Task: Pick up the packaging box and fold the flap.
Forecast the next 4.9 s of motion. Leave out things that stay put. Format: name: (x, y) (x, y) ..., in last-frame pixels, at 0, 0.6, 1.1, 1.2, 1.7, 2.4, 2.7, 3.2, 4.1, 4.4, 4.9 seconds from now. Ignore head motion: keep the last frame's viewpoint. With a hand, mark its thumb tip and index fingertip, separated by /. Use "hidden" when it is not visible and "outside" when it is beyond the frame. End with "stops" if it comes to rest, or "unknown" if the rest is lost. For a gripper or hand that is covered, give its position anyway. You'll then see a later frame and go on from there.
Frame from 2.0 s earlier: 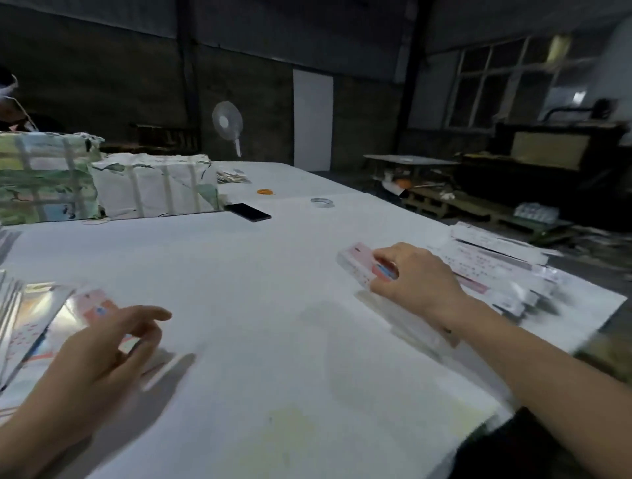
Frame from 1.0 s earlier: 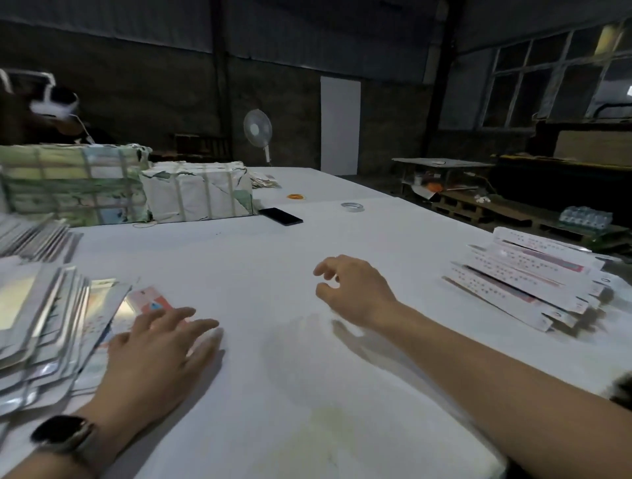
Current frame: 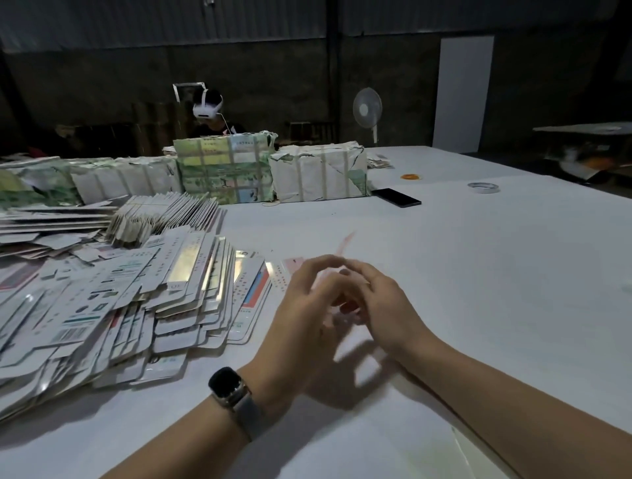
white and pink toothbrush box: (331, 281) (339, 303) (338, 315) (340, 315) (341, 318) (336, 326) (343, 337) (346, 343) (342, 348) stops
left hand: (341, 303)/(362, 287) (317, 275)/(320, 270) (327, 278)/(322, 280) (331, 278)/(325, 279) (329, 270)/(333, 274) (324, 278)/(331, 271) (330, 275)/(339, 273) (328, 278)/(326, 264) (337, 281)/(323, 263) (335, 284)/(329, 269) (335, 288)/(325, 272)
right hand: (342, 274)/(334, 263) (342, 267)/(331, 257) (358, 263)/(334, 263) (363, 264)/(336, 262) (349, 265)/(333, 252) (345, 267)/(343, 248) (350, 263)/(347, 243) (348, 267)/(340, 254) (354, 263)/(357, 252) (351, 267)/(356, 257) (350, 270)/(341, 269)

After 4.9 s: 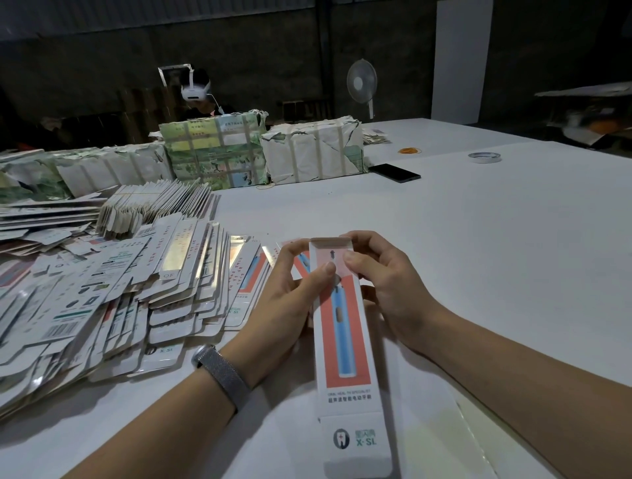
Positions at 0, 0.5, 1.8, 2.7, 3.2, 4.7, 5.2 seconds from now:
white and pink toothbrush box: (344, 334) (346, 339) (339, 352) (331, 353) (329, 345) (343, 279) outside
left hand: (332, 268)/(322, 252) (337, 269)/(332, 254) (346, 278)/(341, 255) (342, 279)/(344, 249) (337, 269)/(338, 249) (301, 247)/(290, 244) unknown
right hand: (347, 249)/(339, 249) (340, 239)/(342, 251) (343, 255)/(351, 265) (354, 254)/(355, 263) (352, 244)/(344, 256) (341, 294)/(339, 253) outside

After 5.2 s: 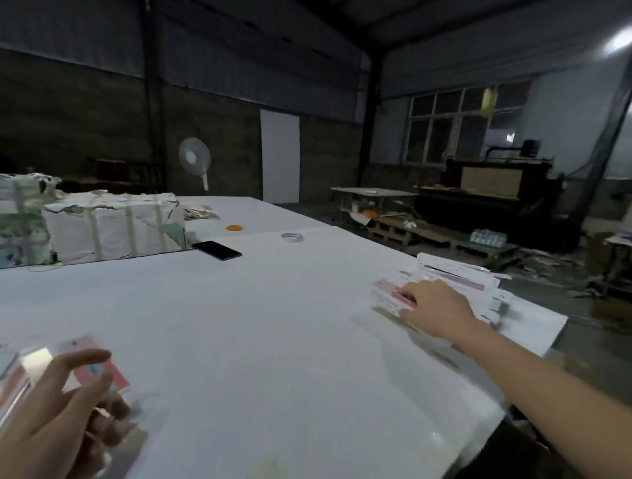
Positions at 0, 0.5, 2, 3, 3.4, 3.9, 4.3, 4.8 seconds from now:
white and pink toothbrush box: (420, 308) (439, 308) hidden hidden hidden hidden hidden hidden
white and pink toothbrush box: (91, 373) (91, 373) (127, 376) (124, 390) (135, 390) (134, 399) (131, 403) (129, 415)
right hand: (396, 308)/(397, 293) (386, 299)/(385, 285) (137, 330)/(126, 312) (118, 344)/(100, 327) (149, 325)/(113, 334) (127, 333)/(104, 320) (125, 339)/(120, 322) (122, 340)/(133, 312)

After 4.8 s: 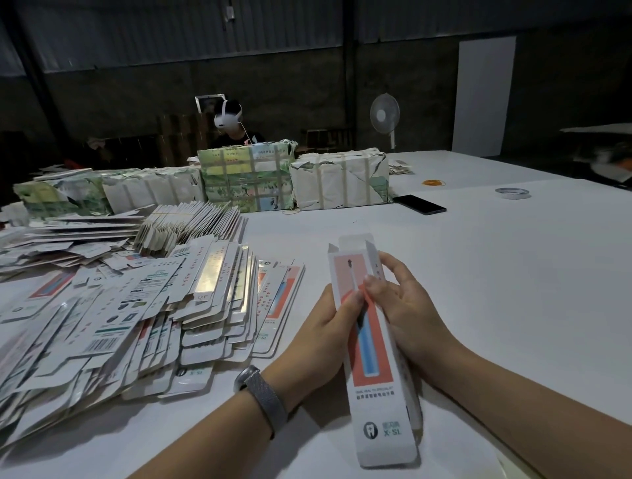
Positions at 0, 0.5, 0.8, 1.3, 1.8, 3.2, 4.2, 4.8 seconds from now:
white and pink toothbrush box: (367, 341) (367, 344) (370, 345) (373, 346) (374, 357) (375, 365) (382, 376) (381, 375)
left hand: (362, 288)/(369, 284) (344, 279)/(350, 271) (342, 278)/(342, 256) (344, 282)/(350, 268) (352, 289)/(359, 273) (359, 289)/(358, 278) (371, 306)/(365, 285) (373, 300)/(365, 282)
right hand: (366, 275)/(369, 252) (370, 277)/(366, 249) (370, 278)/(363, 252) (368, 274)/(363, 256) (375, 279)/(366, 273) (375, 278)/(373, 279) (376, 278)/(384, 293) (376, 278)/(373, 292)

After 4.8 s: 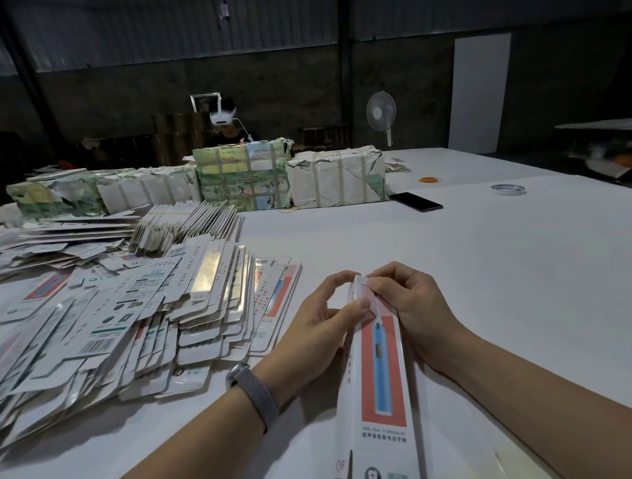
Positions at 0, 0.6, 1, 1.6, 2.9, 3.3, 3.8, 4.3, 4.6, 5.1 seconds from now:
white and pink toothbrush box: (378, 371) (366, 372) (362, 368) (367, 370) (387, 358) (388, 358) (375, 332) (441, 301) outside outside
left hand: (369, 297)/(362, 280) (364, 304)/(366, 278) (365, 290)/(361, 270) (364, 304)/(366, 274) (354, 291)/(352, 279) (355, 292)/(349, 277) (337, 278)/(318, 268) (316, 268)/(309, 259) (317, 286)/(327, 274) (331, 300)/(331, 291)
right hand: (373, 276)/(370, 290) (376, 274)/(371, 287) (379, 276)/(367, 285) (376, 285)/(370, 298) (373, 272)/(376, 273) (371, 271)/(374, 271) (360, 276)/(358, 268) (397, 296)/(391, 249) outside outside

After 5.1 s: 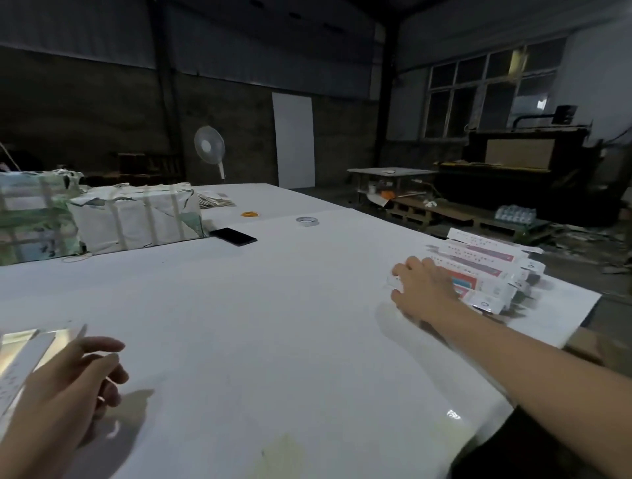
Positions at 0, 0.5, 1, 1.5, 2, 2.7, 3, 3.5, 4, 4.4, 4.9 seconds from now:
white and pink toothbrush box: (430, 301) (415, 292) hidden hidden hidden hidden hidden hidden hidden hidden hidden
white and pink toothbrush box: outside outside outside outside outside (143, 327) (101, 368) (66, 397) (73, 390) (79, 389) (89, 380)
left hand: (111, 363)/(114, 352) (124, 366)/(138, 366) (47, 368)/(39, 326) outside outside/(13, 329) (125, 366)/(106, 333) (128, 341)/(130, 326) (34, 336)/(134, 332) (74, 327)/(138, 328) (97, 323)/(140, 326) (103, 324)/(151, 336)
right hand: (393, 288)/(393, 272) (154, 349)/(149, 333) (160, 362)/(146, 363) (158, 367)/(142, 371) (155, 369)/(140, 377) (164, 316)/(175, 294) (143, 335)/(128, 321) (111, 362)/(101, 339) (78, 391)/(109, 311) (83, 393)/(105, 317) (135, 362)/(100, 329)

